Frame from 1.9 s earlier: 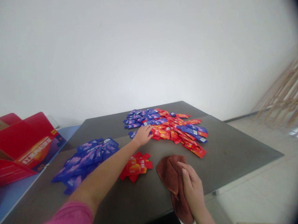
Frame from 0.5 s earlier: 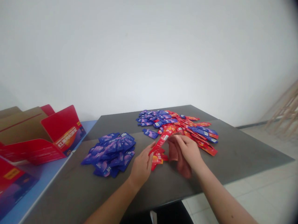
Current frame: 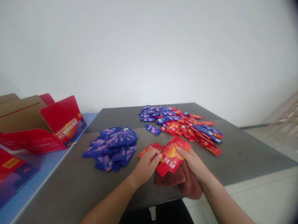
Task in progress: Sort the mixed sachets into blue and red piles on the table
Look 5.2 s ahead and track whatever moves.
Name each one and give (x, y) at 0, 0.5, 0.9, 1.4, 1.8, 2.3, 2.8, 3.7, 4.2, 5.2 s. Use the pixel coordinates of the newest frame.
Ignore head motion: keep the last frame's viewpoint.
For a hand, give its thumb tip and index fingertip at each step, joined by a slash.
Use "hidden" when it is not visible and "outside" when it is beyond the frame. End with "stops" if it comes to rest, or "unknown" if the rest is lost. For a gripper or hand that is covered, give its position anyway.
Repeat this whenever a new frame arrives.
brown cloth: (183, 179) (168, 159) (185, 159) (186, 161) (188, 160) (187, 159) (183, 153) (199, 164) (191, 159) (188, 162)
red sachet: (173, 156) (159, 175) (157, 151) (153, 151) hidden hidden hidden hidden hidden hidden
red sachet: hidden hidden hidden hidden hidden (173, 127) (174, 134) (175, 159) (174, 160) (156, 154)
left hand: (161, 156)/(162, 161) (163, 158)/(167, 156) (155, 152)/(156, 156) (158, 159)/(158, 148) (165, 147)/(164, 138) (174, 129)/(173, 124) (182, 156)/(186, 150) (171, 163)/(170, 166) (172, 166)/(173, 160) (160, 138)/(159, 133)
right hand: (175, 147)/(168, 148) (172, 168)/(165, 158) (188, 145)/(185, 144) (194, 150)/(189, 148) (196, 152)/(190, 149) (194, 153)/(189, 149) (182, 154)/(177, 148) (209, 149)/(198, 145) (188, 148)/(185, 146) (193, 155)/(189, 152)

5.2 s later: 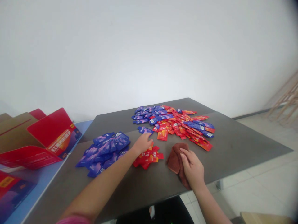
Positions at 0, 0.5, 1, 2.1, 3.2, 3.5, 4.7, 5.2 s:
brown cloth: (178, 162) (178, 161) (173, 157) (175, 182) (159, 180) (159, 181) (149, 179) (153, 163)
red sachet: (162, 134) (163, 136) hidden (145, 149) (143, 150) (143, 150) hidden hidden
red sachet: hidden hidden hidden hidden (174, 133) (163, 136) (145, 149) (140, 163)
left hand: (152, 140)/(151, 134) (162, 142)/(163, 140) unknown
right hand: (182, 155)/(179, 151) (183, 154)/(181, 150) (167, 156)/(167, 153) (186, 164)/(177, 160) (173, 132)/(172, 136) (170, 145)/(167, 149) (153, 188)/(143, 181) (159, 170)/(153, 152)

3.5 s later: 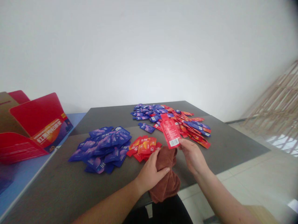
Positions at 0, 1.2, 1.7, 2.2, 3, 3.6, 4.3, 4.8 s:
brown cloth: (165, 175) (155, 173) (163, 156) (175, 171) (184, 161) (183, 160) (188, 154) (191, 154)
red sachet: (170, 131) (152, 143) (147, 157) (139, 137) (147, 144) hidden hidden hidden
red sachet: hidden hidden hidden hidden (164, 130) (164, 130) (175, 136) (179, 150)
left hand: (167, 169)/(161, 148) (149, 148)/(151, 147) (150, 151)/(155, 155) (136, 134)/(139, 131) (143, 138)/(145, 138) (157, 130)/(159, 131) (166, 137)/(166, 142) (171, 150)/(171, 157)
right hand: (178, 140)/(173, 144) (160, 182)/(149, 175) (169, 163)/(165, 145) (181, 173)/(177, 158) (191, 163)/(188, 151) (188, 164)/(186, 152) (191, 163)/(190, 149) (193, 152)/(192, 140)

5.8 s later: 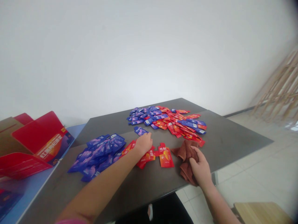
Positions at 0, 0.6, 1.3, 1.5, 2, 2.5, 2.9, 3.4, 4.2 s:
brown cloth: (187, 159) (185, 160) (160, 153) (179, 143) (173, 157) (186, 155) stops
blue sachet: (141, 131) (139, 130) (180, 150) (158, 162) (125, 140) hidden hidden hidden hidden
red sachet: hidden hidden hidden hidden hidden hidden hidden (161, 125) (162, 132)
left hand: (151, 139)/(150, 134) (145, 136)/(143, 133) (162, 161)/(165, 155) (156, 164)/(161, 154) (116, 149)/(122, 138) unknown
right hand: (192, 159)/(190, 147) (188, 161)/(186, 151) (164, 162)/(155, 148) (180, 148)/(176, 135) (179, 153)/(171, 142) (194, 155)/(190, 143) (190, 156)/(188, 146) (188, 157)/(185, 147) (190, 154)/(187, 144)

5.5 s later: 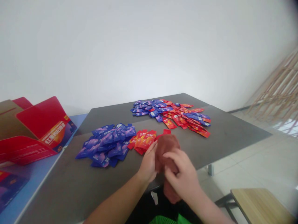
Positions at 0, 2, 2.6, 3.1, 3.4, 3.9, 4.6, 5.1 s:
brown cloth: (168, 159) (192, 145) (191, 143) (175, 161) (190, 169) (178, 183) (185, 164) (178, 172)
red sachet: (158, 138) (166, 140) hidden hidden hidden hidden hidden hidden
right hand: (173, 167)/(169, 158) (194, 141)/(192, 136) (195, 141)/(195, 132) (180, 174)/(166, 165) (198, 171)/(187, 156) (198, 185)/(186, 167) (192, 161)/(191, 144) (191, 126)/(190, 125)

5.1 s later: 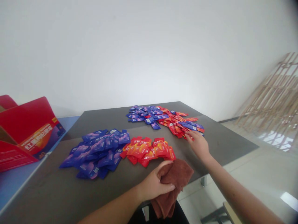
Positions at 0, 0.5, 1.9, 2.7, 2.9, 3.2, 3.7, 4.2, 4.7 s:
brown cloth: (172, 185) (173, 185) (193, 192) outside (228, 212) outside outside (206, 214) (182, 198)
red sachet: hidden hidden outside outside outside outside outside (153, 152) hidden
left hand: (173, 191)/(173, 164) (175, 195)/(175, 166) (192, 208)/(185, 178) outside outside outside outside (153, 154)/(155, 154) (174, 189)/(165, 160)
right hand: (186, 135)/(185, 134) (179, 132)/(176, 131) outside outside (232, 219)/(224, 212) outside outside (212, 218)/(202, 210) (188, 217)/(179, 210)

